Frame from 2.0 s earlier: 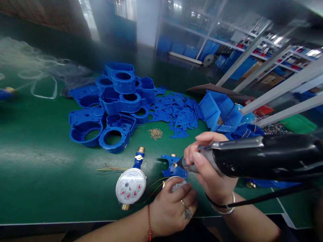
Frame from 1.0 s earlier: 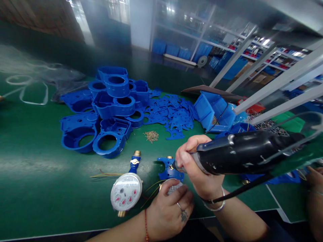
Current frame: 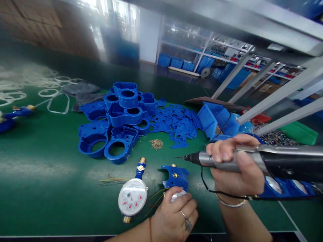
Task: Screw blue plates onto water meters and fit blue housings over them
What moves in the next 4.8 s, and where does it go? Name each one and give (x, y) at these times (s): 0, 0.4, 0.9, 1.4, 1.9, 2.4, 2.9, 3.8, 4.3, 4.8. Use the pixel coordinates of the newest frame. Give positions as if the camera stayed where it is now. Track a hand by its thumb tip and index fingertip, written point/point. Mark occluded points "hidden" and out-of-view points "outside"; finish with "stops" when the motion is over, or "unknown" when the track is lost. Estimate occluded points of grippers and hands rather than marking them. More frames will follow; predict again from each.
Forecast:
black and silver electric screwdriver: (257, 161) (206, 139) (200, 137) (238, 144) (255, 150) (264, 158) (270, 160) outside (281, 161) (240, 162)
flat blue plate: hidden hidden (182, 143) (182, 143) (182, 143) (182, 143) (182, 143) (183, 142) (160, 147) (141, 169)
left hand: (197, 216)/(196, 214) (188, 216)/(193, 211) (143, 190)/(147, 181) (158, 164)/(159, 155) (167, 164)/(171, 165) (168, 168)/(170, 170) (170, 170)/(172, 173) (176, 150)/(175, 149) (149, 138)/(147, 141) (135, 158)/(134, 162)
right hand: (231, 154)/(232, 143) (197, 134)/(199, 133) (193, 132)/(195, 131) (242, 137)/(236, 134) (265, 145)/(252, 139) (282, 153)/(262, 145) (287, 157)/(267, 147) outside unknown

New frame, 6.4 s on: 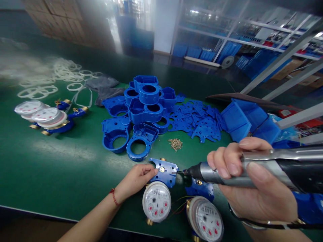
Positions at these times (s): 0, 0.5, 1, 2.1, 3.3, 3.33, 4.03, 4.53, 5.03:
black and silver electric screwdriver: (265, 169) (262, 167) (262, 167) (233, 157) (210, 157) (209, 157) (198, 154) (199, 153) (196, 155)
left hand: (159, 170)/(149, 179) (160, 171)/(152, 178) (159, 170)/(149, 178) (159, 171)/(149, 179) (167, 207)/(167, 196) (173, 215)/(173, 203) (170, 202)/(174, 198) stops
right hand: (253, 163)/(249, 149) (250, 161)/(247, 148) (252, 161)/(249, 147) (193, 155)/(196, 146) (171, 157)/(175, 148) (170, 157)/(175, 148) (162, 155)/(168, 152) (165, 154)/(171, 147) (163, 158)/(169, 151)

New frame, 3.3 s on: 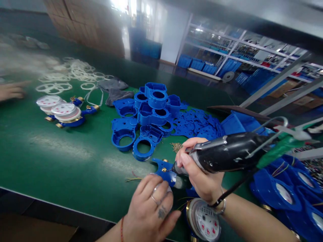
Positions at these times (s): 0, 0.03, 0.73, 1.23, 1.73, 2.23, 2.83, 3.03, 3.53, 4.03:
black and silver electric screwdriver: (215, 155) (214, 155) (205, 151) (206, 151) (203, 153) (282, 156) (232, 143) (231, 141) (274, 152) (319, 177)
water meter with white dial: (160, 195) (161, 195) (159, 197) (159, 197) (159, 197) (159, 197) (174, 194) (175, 194) (181, 193) (188, 204)
left hand: (171, 202)/(171, 193) (176, 209)/(177, 199) (173, 199)/(177, 196) (173, 199)/(178, 197) (173, 200)/(178, 197) (174, 198)/(180, 197) (187, 194)/(190, 193) (188, 193)/(190, 193) (189, 190)/(190, 184) (203, 164)/(204, 175)
right hand: (181, 154)/(184, 146) (181, 154)/(185, 146) (174, 152)/(180, 149) (176, 151)/(182, 145) (174, 154)/(180, 149) (247, 148)/(252, 127) (222, 136)/(225, 136) (219, 135)/(222, 135) (275, 145)/(267, 142) outside/(321, 162)

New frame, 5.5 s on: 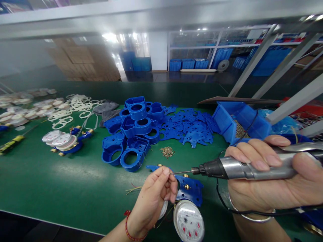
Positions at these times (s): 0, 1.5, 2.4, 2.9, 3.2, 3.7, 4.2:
black and silver electric screwdriver: (270, 165) (187, 150) (162, 151) (150, 153) (150, 151) (153, 151) (145, 158)
water meter with white dial: (159, 207) (152, 205) stops
left hand: (173, 168)/(172, 182) (164, 207)/(170, 204) stops
right hand: (302, 163)/(280, 147) (160, 156)/(164, 148) (138, 161)/(143, 154) (128, 163)/(137, 162) (128, 160)/(138, 159) (128, 161)/(137, 155) (127, 177)/(126, 167)

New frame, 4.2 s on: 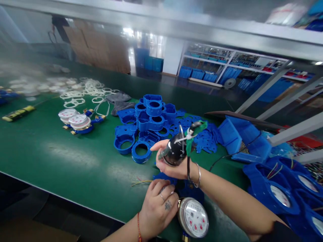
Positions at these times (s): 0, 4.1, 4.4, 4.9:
black and silver electric screwdriver: (174, 149) (210, 163) stops
blue plastic housing: (144, 147) (170, 162) (164, 155) (172, 159)
left hand: (176, 198)/(179, 197) (163, 160)/(173, 165) (174, 156)/(174, 159) (199, 172)/(182, 162)
right hand: (157, 163)/(156, 154) (188, 199)/(182, 199) (201, 193)/(200, 198) (210, 193)/(201, 193)

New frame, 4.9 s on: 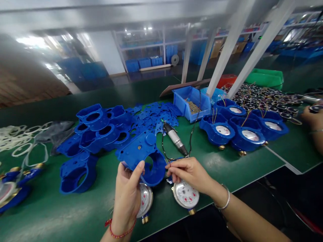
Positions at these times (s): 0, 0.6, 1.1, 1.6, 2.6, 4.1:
blue plastic housing: (143, 157) (151, 155) (152, 156) (154, 156) (155, 156) (179, 176)
left hand: (145, 161)/(135, 160) (155, 160)/(145, 160) (155, 162)/(146, 160) (157, 164)/(148, 158) (154, 161)/(151, 156) (173, 198)/(175, 187)
right hand: (168, 169)/(165, 173) (162, 163)/(164, 170) (165, 166)/(164, 172) (164, 164)/(163, 170) (163, 164)/(163, 169) (195, 147)/(172, 154)

